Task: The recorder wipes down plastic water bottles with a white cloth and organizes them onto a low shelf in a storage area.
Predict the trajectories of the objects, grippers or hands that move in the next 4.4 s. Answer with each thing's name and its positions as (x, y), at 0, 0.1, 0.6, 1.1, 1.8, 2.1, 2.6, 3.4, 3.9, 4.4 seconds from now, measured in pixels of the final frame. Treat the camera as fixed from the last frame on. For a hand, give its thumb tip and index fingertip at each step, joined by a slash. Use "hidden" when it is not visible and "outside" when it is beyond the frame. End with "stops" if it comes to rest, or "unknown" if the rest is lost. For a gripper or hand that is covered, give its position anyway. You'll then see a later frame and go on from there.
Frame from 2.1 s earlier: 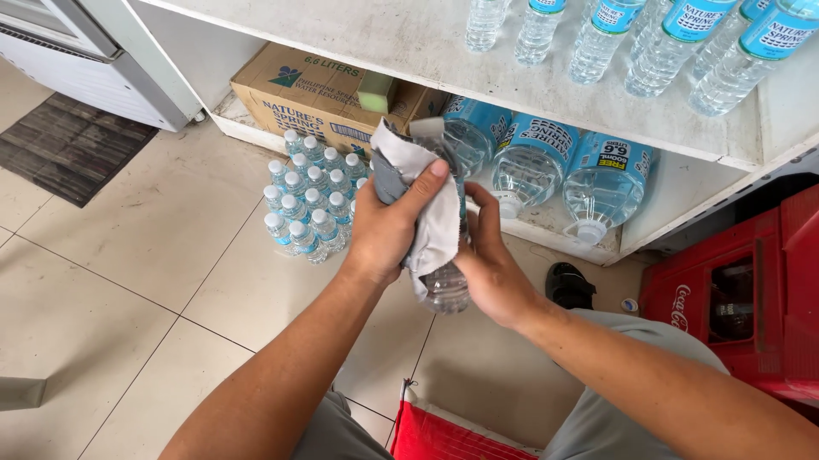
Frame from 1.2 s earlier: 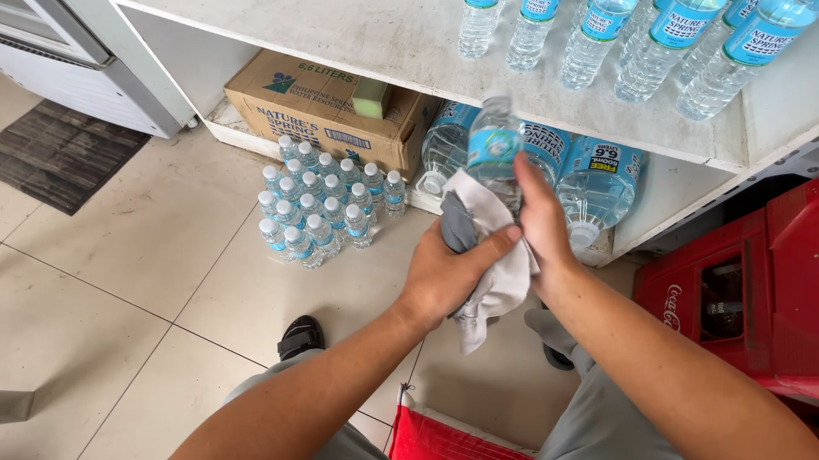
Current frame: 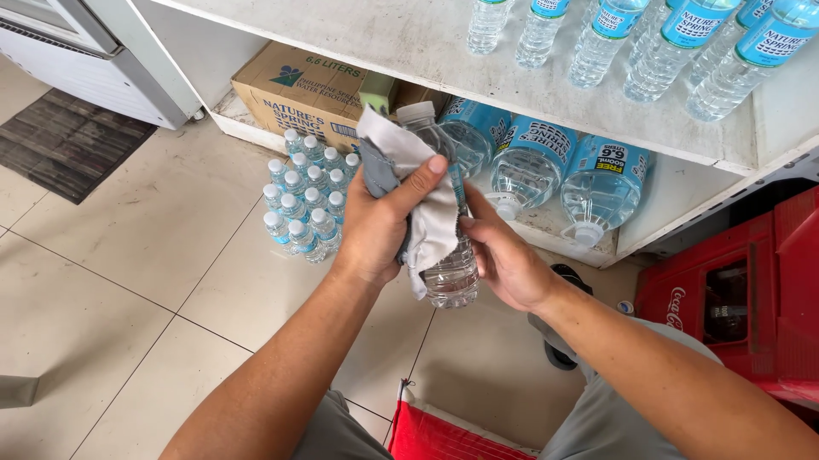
small clear water bottle with blue label: (436, 208) (435, 211) (466, 204) (497, 176) (504, 196) (465, 261) (465, 149) (449, 237) (454, 194) (506, 146)
white and grey cloth: (409, 192) (406, 188) (437, 184) (480, 218) (481, 228) (435, 181) (460, 226) (405, 170) (427, 191) (496, 245)
left hand: (433, 161)/(427, 151) (432, 160)/(423, 150) (466, 160)/(443, 144) (504, 191)/(493, 183) (507, 196)/(506, 192) (455, 151)/(452, 151) (476, 194)/(477, 181) (424, 143)/(424, 143) (438, 159)/(433, 152) (522, 225)/(502, 197)
right hand: (470, 222)/(455, 179) (465, 223)/(435, 197) (482, 217)/(451, 213) (524, 173)/(498, 184) (529, 213)/(518, 172) (482, 273)/(479, 223) (496, 145)/(467, 129) (468, 240)/(446, 207) (462, 216)/(463, 193) (546, 137)/(504, 145)

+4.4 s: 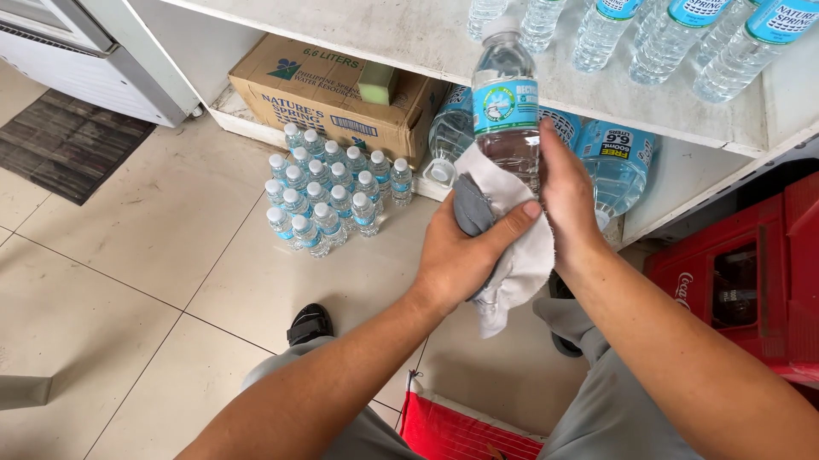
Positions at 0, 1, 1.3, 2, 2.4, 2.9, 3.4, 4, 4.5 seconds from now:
small clear water bottle with blue label: (509, 132) (450, 228) (473, 182) (533, 136) (477, 179) (447, 204) (444, 208) (509, 132) (520, 160)
white and grey cloth: (502, 233) (399, 168) (457, 207) (502, 239) (459, 202) (429, 183) (396, 172) (499, 218) (498, 212)
left hand: (528, 211)/(506, 184) (417, 132)/(415, 134) (471, 172)/(458, 172) (527, 248)/(500, 196) (481, 174)/(475, 156) (449, 153)/(446, 149) (399, 140)/(410, 136) (534, 219)/(498, 179) (514, 237)/(480, 174)
right hand: (550, 121)/(508, 131) (459, 234)/(431, 242) (507, 187)/(466, 179) (565, 126)/(523, 121) (480, 211)/(506, 144) (450, 265)/(480, 173) (433, 266)/(452, 175) (541, 118)/(485, 119) (546, 133)/(507, 141)

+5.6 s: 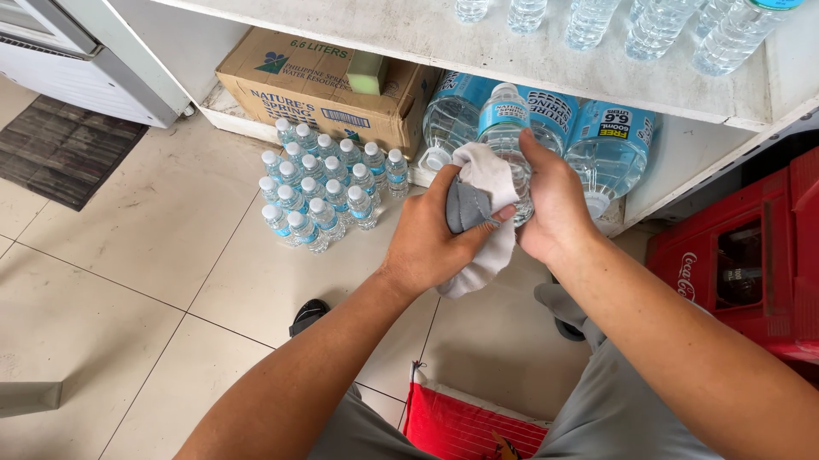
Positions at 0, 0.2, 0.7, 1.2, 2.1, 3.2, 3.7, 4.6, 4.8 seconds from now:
small clear water bottle with blue label: (507, 153) (511, 153) (503, 154) (499, 153) (507, 153) (511, 152) (506, 143) (513, 131) (522, 126)
left hand: (499, 223)/(463, 165) (491, 228)/(466, 163) (513, 225)/(459, 163) (516, 230)/(458, 165) (485, 222)/(462, 173) (486, 232)/(469, 169) (505, 228)/(468, 178) (493, 235)/(468, 173) (500, 238)/(471, 170)
right hand: (527, 131)/(496, 134) (534, 127)/(500, 135) (522, 134)/(504, 136) (520, 135)/(497, 140) (530, 134)/(500, 135) (539, 129)/(499, 128) (535, 128)/(500, 130) (552, 115)/(498, 113) (580, 104)/(506, 102)

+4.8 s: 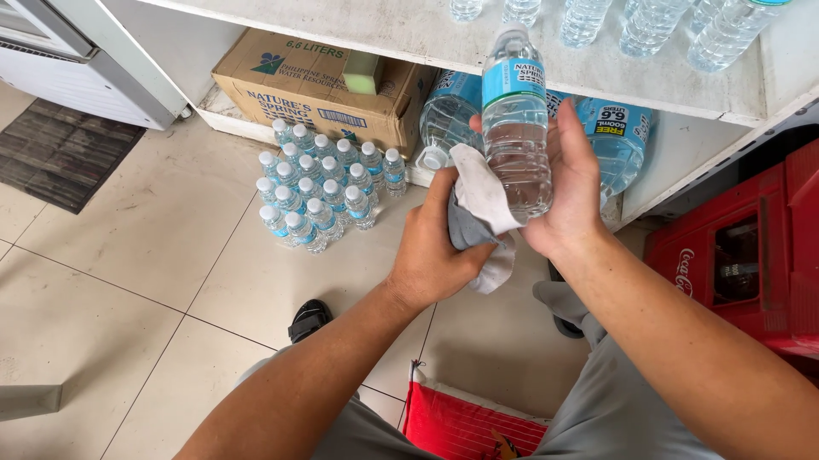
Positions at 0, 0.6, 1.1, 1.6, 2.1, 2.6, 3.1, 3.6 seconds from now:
small clear water bottle with blue label: (516, 124) (454, 145) (418, 226) (466, 159) (509, 117) (491, 135) (426, 231) (443, 189)
white and grey cloth: (480, 211) (448, 200) (367, 157) (443, 192) (495, 212) (468, 216) (374, 162) (416, 181)
left hand: (496, 237)/(466, 168) (462, 170)/(466, 158) (384, 127)/(383, 126) (463, 168)/(446, 150) (523, 236)/(485, 176) (495, 203)/(492, 186) (396, 133)/(396, 134) (426, 149)/(423, 141)
right hand: (573, 102)/(500, 100) (486, 159)/(470, 127) (435, 233)/(416, 212) (487, 161)/(471, 160) (557, 103)/(500, 117) (526, 129)/(499, 103) (424, 245)/(436, 178) (456, 187)/(451, 162)

